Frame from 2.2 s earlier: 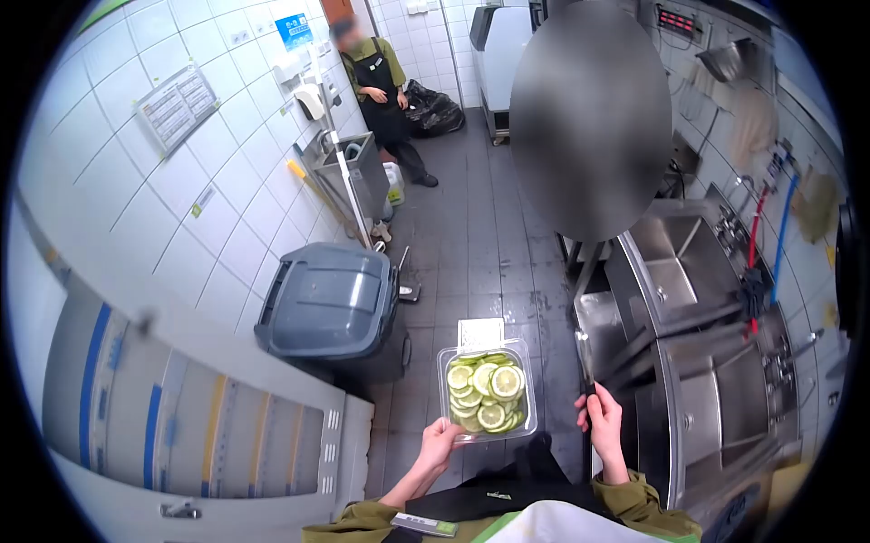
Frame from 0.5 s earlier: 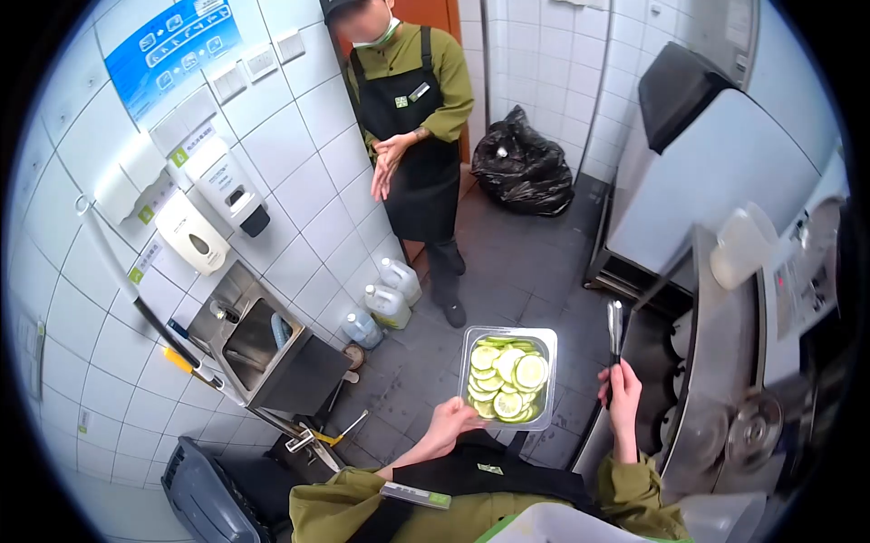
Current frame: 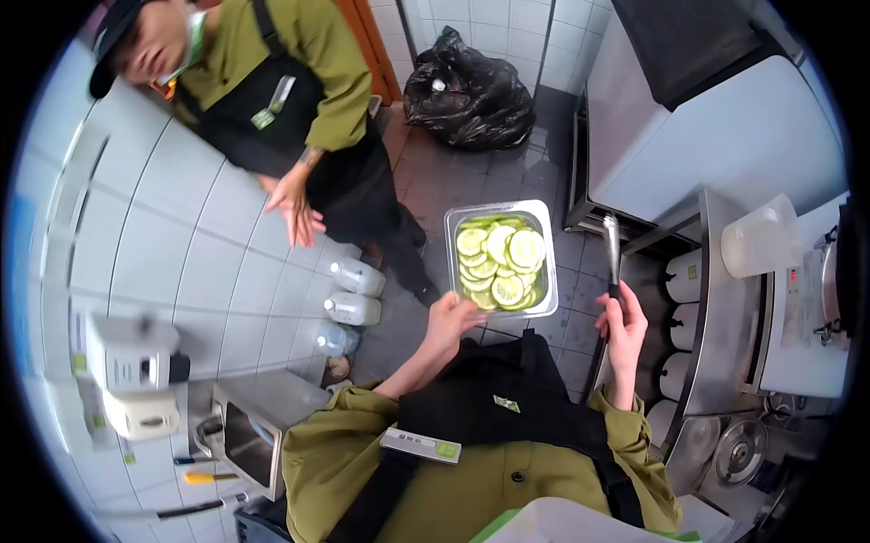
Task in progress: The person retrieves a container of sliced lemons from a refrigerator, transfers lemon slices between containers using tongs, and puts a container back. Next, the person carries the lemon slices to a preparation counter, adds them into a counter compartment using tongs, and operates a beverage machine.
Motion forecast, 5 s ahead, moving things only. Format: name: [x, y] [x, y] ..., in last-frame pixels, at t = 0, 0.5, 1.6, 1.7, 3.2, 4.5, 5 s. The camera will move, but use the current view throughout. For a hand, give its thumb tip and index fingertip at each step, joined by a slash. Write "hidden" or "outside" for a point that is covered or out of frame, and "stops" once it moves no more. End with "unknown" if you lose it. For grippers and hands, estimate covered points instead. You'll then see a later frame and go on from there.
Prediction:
clear container of lemon slices: [500, 261] [502, 111] [379, 34] [366, 37] [237, 86] [158, 177] [131, 221]
metal tongs with black handle: [613, 265] [579, 96] [412, 2] [390, 3] [233, 56] [143, 165] [130, 199]
left hand: [473, 304]/[472, 305] [488, 140]/[485, 141] [378, 43]/[378, 43] [372, 45]/[371, 45] [239, 91]/[238, 90] [162, 172]/[161, 173] [133, 218]/[133, 218]
right hand: [611, 301]/[613, 282] [587, 111]/[586, 106] outside/[411, 5] [396, 1]/[393, 8] [236, 51]/[237, 56] [146, 158]/[146, 162] [131, 196]/[132, 197]

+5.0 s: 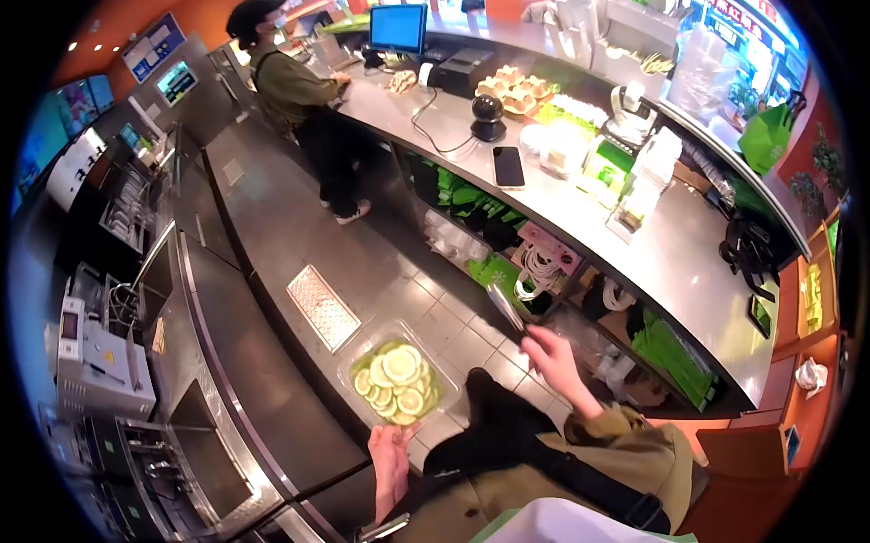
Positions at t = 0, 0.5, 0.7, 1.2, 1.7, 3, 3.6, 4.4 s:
clear container of lemon slices: [396, 383] [269, 266] [242, 225] [225, 168] [221, 159] [214, 113] [202, 112] [182, 120]
metal tongs with black handle: [514, 318] [269, 201] [245, 173] [246, 125] [214, 124] [220, 85] [217, 83] [202, 93]
left hand: [395, 428]/[389, 432] [267, 296]/[266, 292] [235, 247]/[236, 245] [220, 185]/[217, 185] [217, 169]/[216, 168] [210, 120]/[209, 120] [202, 110]/[202, 111] [181, 121]/[181, 121]
right hand: [524, 343]/[523, 331] [278, 209]/[281, 203] [249, 178]/[255, 175] [248, 131]/[253, 132] [220, 125]/[221, 122] [222, 85]/[223, 86] [220, 82]/[220, 84] [203, 93]/[203, 95]

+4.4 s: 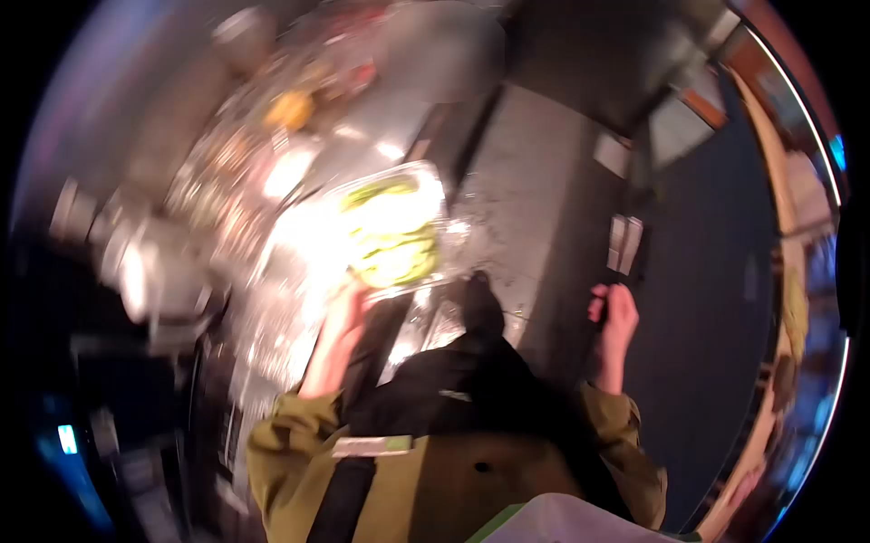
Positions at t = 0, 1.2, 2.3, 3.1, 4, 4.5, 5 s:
clear container of lemon slices: [389, 233] [305, 135] [307, 146] stops
metal tongs with black handle: [620, 265] [387, 53] [334, 80] [335, 108] [333, 111] [322, 130] [297, 121]
left hand: [363, 285]/[363, 283] [275, 147]/[276, 141] [271, 129]/[268, 131] [324, 162]/[325, 161] [317, 166]/[314, 168] [324, 156]/[312, 154] [330, 165]/[312, 156]
right hand: [614, 287]/[603, 286] [394, 50]/[392, 59] [347, 79]/[341, 77] [351, 103]/[345, 100] [344, 103]/[352, 95] [334, 123]/[327, 114] [319, 102]/[312, 99]

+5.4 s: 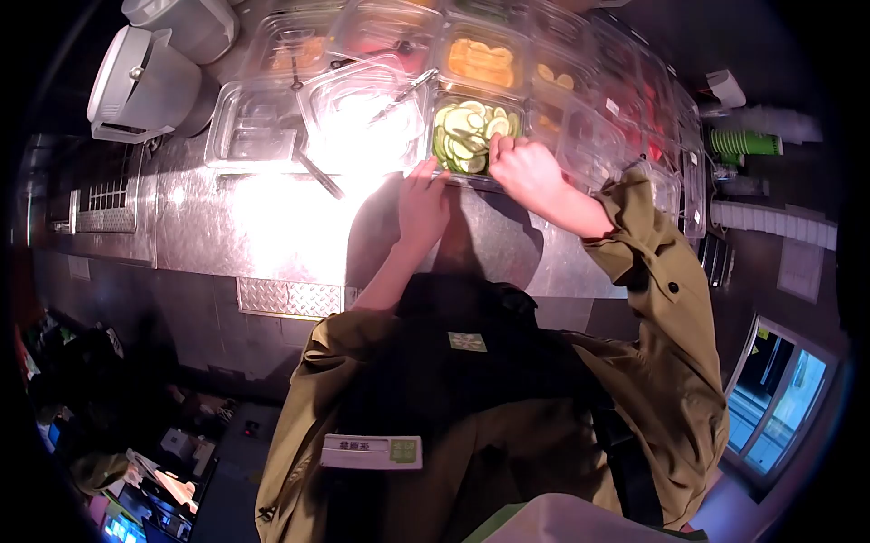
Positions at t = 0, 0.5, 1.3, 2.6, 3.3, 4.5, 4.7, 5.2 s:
metal tongs with black handle: [476, 141] [502, 124] [496, 167] [525, 156] [525, 142] stops
clear plastic lid: [595, 143] [595, 143] [595, 143] [595, 143] [595, 143] [487, 126] stops
left hand: [439, 196]/[446, 173] [390, 145]/[392, 134] [381, 164]/[387, 151] [382, 163]/[389, 150] [378, 161]/[386, 147] [415, 116]/[415, 110] [417, 105]/[417, 99] [417, 105]/[417, 96]
right hand: [510, 164]/[512, 152] [505, 134]/[522, 139] [521, 188]/[530, 183] [531, 178]/[536, 182] [546, 111]/[554, 112] [488, 140]/[487, 128] [489, 141]/[490, 134] [484, 150]/[484, 145]

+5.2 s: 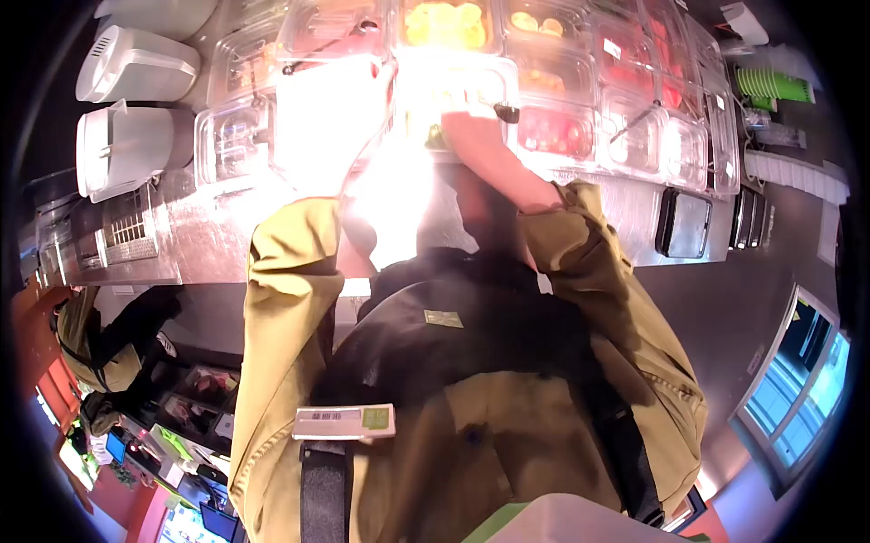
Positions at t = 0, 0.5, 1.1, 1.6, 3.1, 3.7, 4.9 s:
left hand: [370, 93]/[369, 83] [384, 90]/[384, 78] [441, 140]/[450, 107] [485, 164]/[478, 121] [384, 398]/[384, 385] [342, 403]/[334, 395] [194, 366]/[187, 364]
right hand: [455, 123]/[455, 118] [452, 112]/[452, 100] [482, 228]/[479, 202] [531, 283]/[533, 267] [391, 399]/[389, 384] [327, 410]/[326, 398] [147, 178]/[154, 171]

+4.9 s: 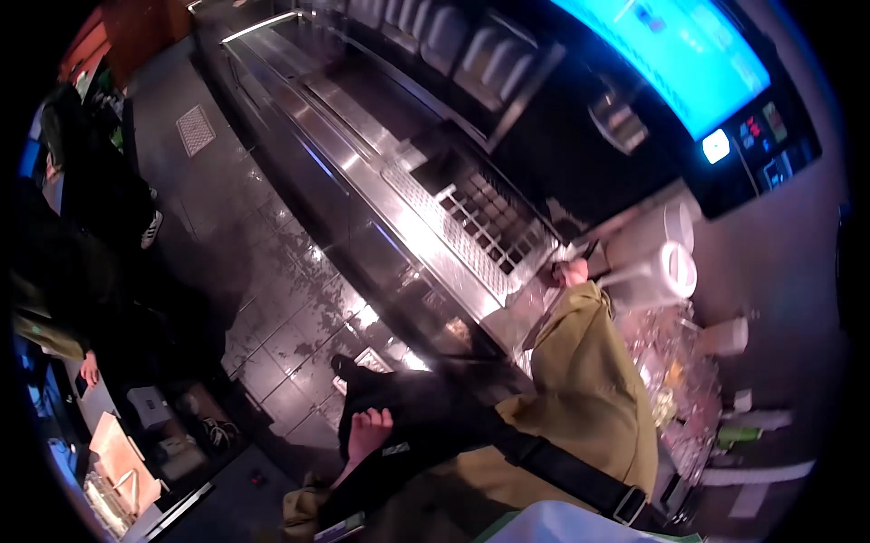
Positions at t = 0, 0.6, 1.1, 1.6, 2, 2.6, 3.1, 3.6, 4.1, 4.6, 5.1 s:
metal spray nozzle with hose: [563, 261] [616, 217] [564, 187] [589, 171] [575, 171] [563, 182] [562, 189] [560, 194] stops
left hand: [380, 416]/[383, 410] [356, 352]/[357, 342] [363, 344]/[369, 328] [298, 321]/[297, 294] [314, 341]/[313, 307] [297, 341]/[295, 311] [300, 347]/[299, 319] [301, 346]/[300, 319] [307, 349]/[305, 322] stops
right hand: [559, 260]/[565, 266] [603, 207]/[615, 218] [541, 179]/[555, 187] [574, 166]/[580, 176] [562, 169]/[569, 175] [551, 179]/[559, 185] [549, 187]/[558, 191] [546, 193]/[556, 196] stops

